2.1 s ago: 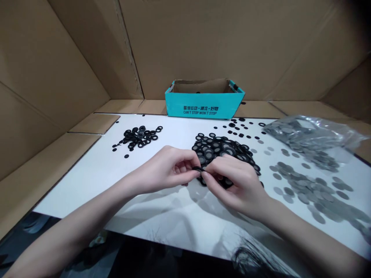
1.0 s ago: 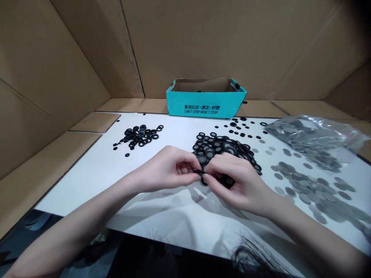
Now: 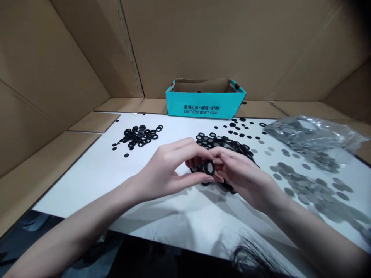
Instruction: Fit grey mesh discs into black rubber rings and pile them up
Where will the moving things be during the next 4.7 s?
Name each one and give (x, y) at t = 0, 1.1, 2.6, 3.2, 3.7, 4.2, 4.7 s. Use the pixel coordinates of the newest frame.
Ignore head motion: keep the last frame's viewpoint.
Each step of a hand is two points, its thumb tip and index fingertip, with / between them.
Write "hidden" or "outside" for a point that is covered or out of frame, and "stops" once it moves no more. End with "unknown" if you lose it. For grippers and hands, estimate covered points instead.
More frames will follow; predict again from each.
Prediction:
black rubber ring with mesh disc: (209, 167) (205, 164) (209, 164) (205, 170) (220, 155) (222, 153) (222, 153)
left hand: (215, 180)/(213, 166) (202, 168)/(202, 170) (212, 173)/(205, 162) (206, 163)/(213, 163) (176, 133)/(182, 123) (140, 134)/(141, 133) (140, 129)/(139, 131)
right hand: (216, 156)/(208, 166) (213, 167)/(211, 162) (206, 164)/(208, 167) (203, 167)/(209, 176) (222, 155)/(225, 159) (242, 144)/(240, 141) (296, 175)/(302, 175)

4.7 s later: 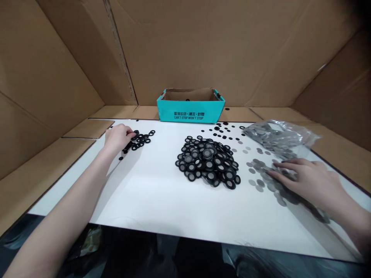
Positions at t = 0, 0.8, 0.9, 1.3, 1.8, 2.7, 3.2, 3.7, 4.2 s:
black rubber ring: hidden (128, 132) (128, 132) (130, 131) (130, 132) (141, 134) (175, 151) (182, 157) (188, 163)
grey mesh disc: hidden hidden hidden hidden (268, 158) (225, 155) (189, 152) (185, 157) (189, 163)
left hand: (134, 134)/(134, 137) (135, 131)/(134, 134) (135, 131)/(135, 133) (136, 132)/(137, 134) (139, 132)/(139, 134) (151, 134)/(149, 136) (177, 152)/(176, 153) (183, 159)/(183, 160) (189, 164)/(186, 165)
right hand: (268, 169)/(274, 169) (274, 164)/(270, 168) (274, 164)/(270, 167) (266, 163)/(265, 166) (269, 160)/(272, 162) unknown

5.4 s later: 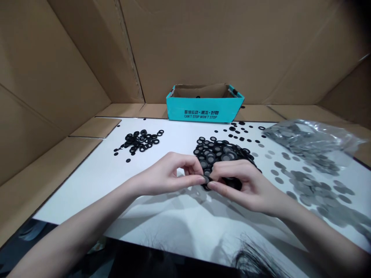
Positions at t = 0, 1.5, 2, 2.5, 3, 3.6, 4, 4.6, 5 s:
black rubber ring: (207, 178) (201, 176) (204, 174) (207, 174) (204, 176) (205, 171) stops
grey mesh disc: (208, 178) (203, 176) (206, 174) (208, 174) (204, 176) (205, 171) stops
left hand: (205, 181)/(200, 183) (203, 181)/(200, 183) (205, 176)/(203, 177) (207, 175)/(203, 177) (204, 181)/(203, 180) (205, 176)/(201, 174) (204, 178)/(202, 178) (208, 175)/(206, 176) (210, 178)/(206, 178)
right hand: (209, 182)/(225, 196) (208, 178)/(210, 188) (207, 178)/(213, 188) (210, 178)/(221, 192) (209, 179)/(211, 186) (208, 176)/(213, 186) (211, 175)/(215, 186) (212, 173)/(213, 180) (213, 173)/(213, 181)

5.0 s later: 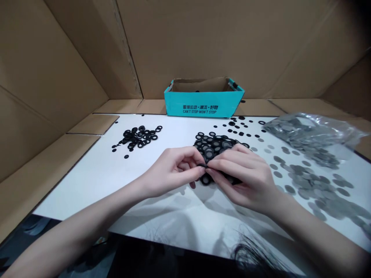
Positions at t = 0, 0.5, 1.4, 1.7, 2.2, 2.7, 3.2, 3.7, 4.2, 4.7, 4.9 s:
black rubber ring: (203, 165) (208, 164) (209, 168) (207, 168) (204, 168) (203, 169) (225, 153) (225, 143) hidden hidden hidden
grey mesh disc: (204, 165) (209, 164) (209, 168) (207, 168) (205, 168) (203, 169) (225, 153) (225, 143) hidden hidden hidden
left hand: (207, 172)/(203, 172) (214, 181)/(210, 158) (217, 182)/(213, 166) (205, 170)/(212, 165) (205, 170)/(210, 163) (205, 173)/(208, 164) (189, 150)/(199, 135) (151, 129)/(151, 125) (145, 137)/(143, 138) (138, 138)/(133, 135) (137, 136)/(132, 132)
right hand: (210, 167)/(210, 175) (210, 160)/(216, 175) (206, 166)/(204, 171) (203, 166)/(201, 171) (202, 167)/(205, 173) (202, 167)/(205, 173) (227, 148)/(227, 150) (227, 140)/(223, 143) (289, 154)/(281, 154) (317, 181)/(320, 187) (318, 179)/(328, 186)

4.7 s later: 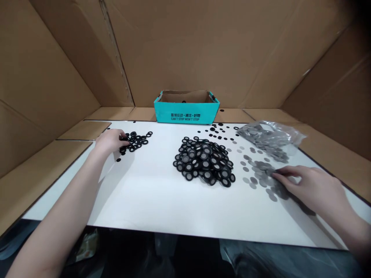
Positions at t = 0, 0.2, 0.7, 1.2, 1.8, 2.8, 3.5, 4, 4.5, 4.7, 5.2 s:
black rubber ring: (123, 138) (123, 137) (128, 132) (137, 134) (174, 156) (185, 163) (184, 168) (183, 169) (185, 166) (187, 163) (184, 166)
grey mesh disc: (270, 172) (272, 171) (286, 167) (245, 163) (184, 157) (186, 162) (184, 168) (184, 168) (185, 166) (187, 163) (184, 166)
left hand: (130, 143)/(125, 140) (129, 141)/(125, 138) (133, 136)/(129, 132) (142, 138)/(138, 134) (177, 163)/(170, 158) (185, 163)/(184, 165) (182, 169)/(180, 171) (182, 168)/(179, 171) (183, 168)/(183, 170) stops
right hand: (273, 173)/(277, 178) (274, 171)/(281, 177) (285, 169)/(288, 172) unknown

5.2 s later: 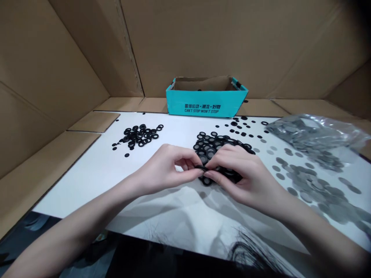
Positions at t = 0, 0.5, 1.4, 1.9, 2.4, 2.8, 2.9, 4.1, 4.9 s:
black rubber ring: (203, 169) (201, 166) (201, 166) (202, 166) (208, 168) (207, 167) (207, 167) (210, 164) (208, 167)
grey mesh disc: (203, 169) (202, 166) (202, 166) (203, 166) (209, 168) (208, 167) (208, 167) (210, 165) (208, 168)
left hand: (202, 172)/(201, 173) (202, 171)/(199, 173) (200, 171)/(200, 171) (204, 170)/(202, 174) (216, 181)/(211, 168) (213, 180)/(211, 165) (212, 179)/(212, 164) (207, 170)/(197, 178) (206, 175)/(193, 181)
right hand: (208, 170)/(210, 177) (209, 168)/(216, 180) (206, 170)/(211, 179) (209, 168)/(212, 177) (210, 164)/(216, 180) (209, 165)/(214, 178) (209, 167)/(212, 178) (207, 166)/(211, 169) (208, 169)/(211, 174)

